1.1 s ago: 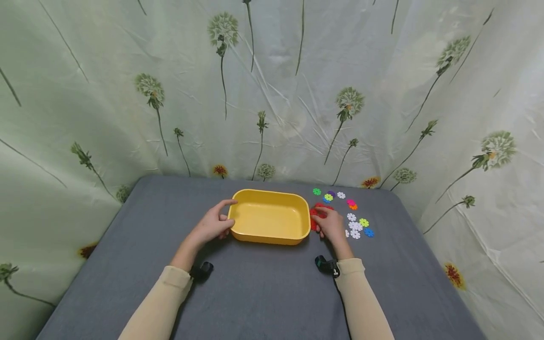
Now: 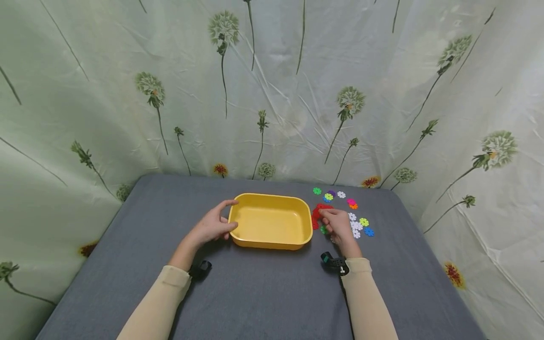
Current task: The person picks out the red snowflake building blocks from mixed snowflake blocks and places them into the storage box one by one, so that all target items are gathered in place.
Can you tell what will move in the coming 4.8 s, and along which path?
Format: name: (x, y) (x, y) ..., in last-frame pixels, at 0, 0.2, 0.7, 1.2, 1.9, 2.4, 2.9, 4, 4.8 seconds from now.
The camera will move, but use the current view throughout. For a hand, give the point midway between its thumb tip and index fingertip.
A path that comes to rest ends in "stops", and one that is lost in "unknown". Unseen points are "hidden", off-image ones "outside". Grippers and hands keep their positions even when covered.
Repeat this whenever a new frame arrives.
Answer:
red snowflake block: (316, 213) (317, 209) (299, 199) (268, 200) (250, 216) (251, 221) stops
right hand: (318, 213) (319, 209) (301, 197) (268, 199) (249, 214) (251, 221) (252, 217) (319, 213) (315, 226)

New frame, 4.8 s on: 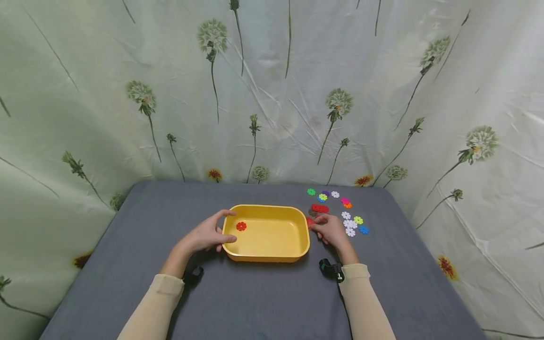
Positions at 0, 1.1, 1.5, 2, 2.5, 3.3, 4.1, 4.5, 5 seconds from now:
red snowflake block: (310, 223) (316, 208) (309, 204) (278, 204) (258, 214) (257, 228) stops
right hand: (310, 226) (319, 211) (310, 205) (279, 202) (258, 213) (255, 227) (256, 225) (260, 215) (308, 195)

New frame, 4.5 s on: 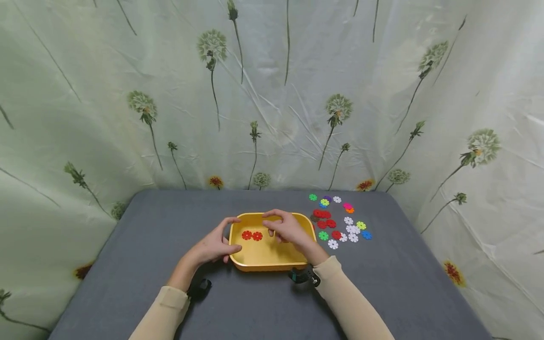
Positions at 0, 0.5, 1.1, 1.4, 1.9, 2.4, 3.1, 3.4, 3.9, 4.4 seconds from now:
red snowflake block: hidden hidden hidden (316, 223) (318, 217) (310, 207) (279, 213) (267, 222) (267, 229) (268, 232)
right hand: (261, 221) (310, 200) (309, 226) (309, 226) (319, 217) (311, 206) (280, 214) (268, 222) (268, 229) (269, 233)

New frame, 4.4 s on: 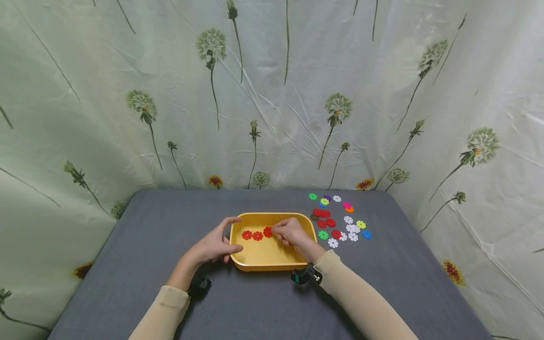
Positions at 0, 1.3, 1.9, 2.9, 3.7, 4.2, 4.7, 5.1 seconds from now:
red snowflake block: hidden hidden (331, 223) (331, 221) (323, 207) (305, 206) (289, 212) (279, 221)
right hand: (269, 233) (302, 203) (331, 206) (331, 225) (322, 209) (302, 209) (286, 216) (277, 225)

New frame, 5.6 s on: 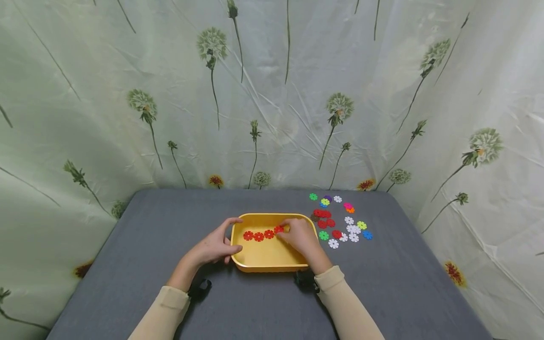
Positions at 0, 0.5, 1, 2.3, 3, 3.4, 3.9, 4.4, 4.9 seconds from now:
red snowflake block: (322, 225) (322, 225) (322, 225) (322, 225) (322, 225) (323, 224) (323, 225) (318, 213) (299, 210)
right hand: (276, 232) (276, 235) (277, 234) (327, 211) (322, 225) (321, 226) (325, 224) (320, 211) (300, 210)

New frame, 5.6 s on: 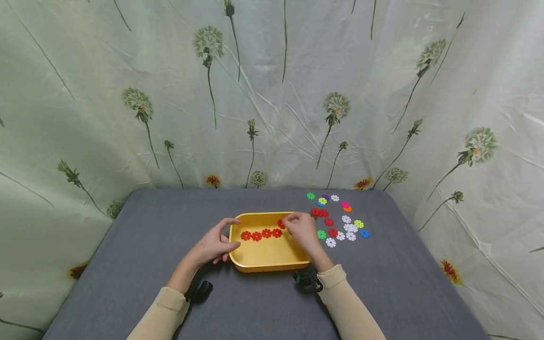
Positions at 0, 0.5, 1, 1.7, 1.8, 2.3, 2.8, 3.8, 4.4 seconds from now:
red snowflake block: (315, 212) (315, 212) (315, 212) (315, 212) (315, 212) (315, 212) (315, 212) (316, 209) (290, 209)
right hand: (282, 223) (285, 230) (287, 228) (302, 205) (308, 202) (330, 201) (317, 208) (314, 211) (287, 212)

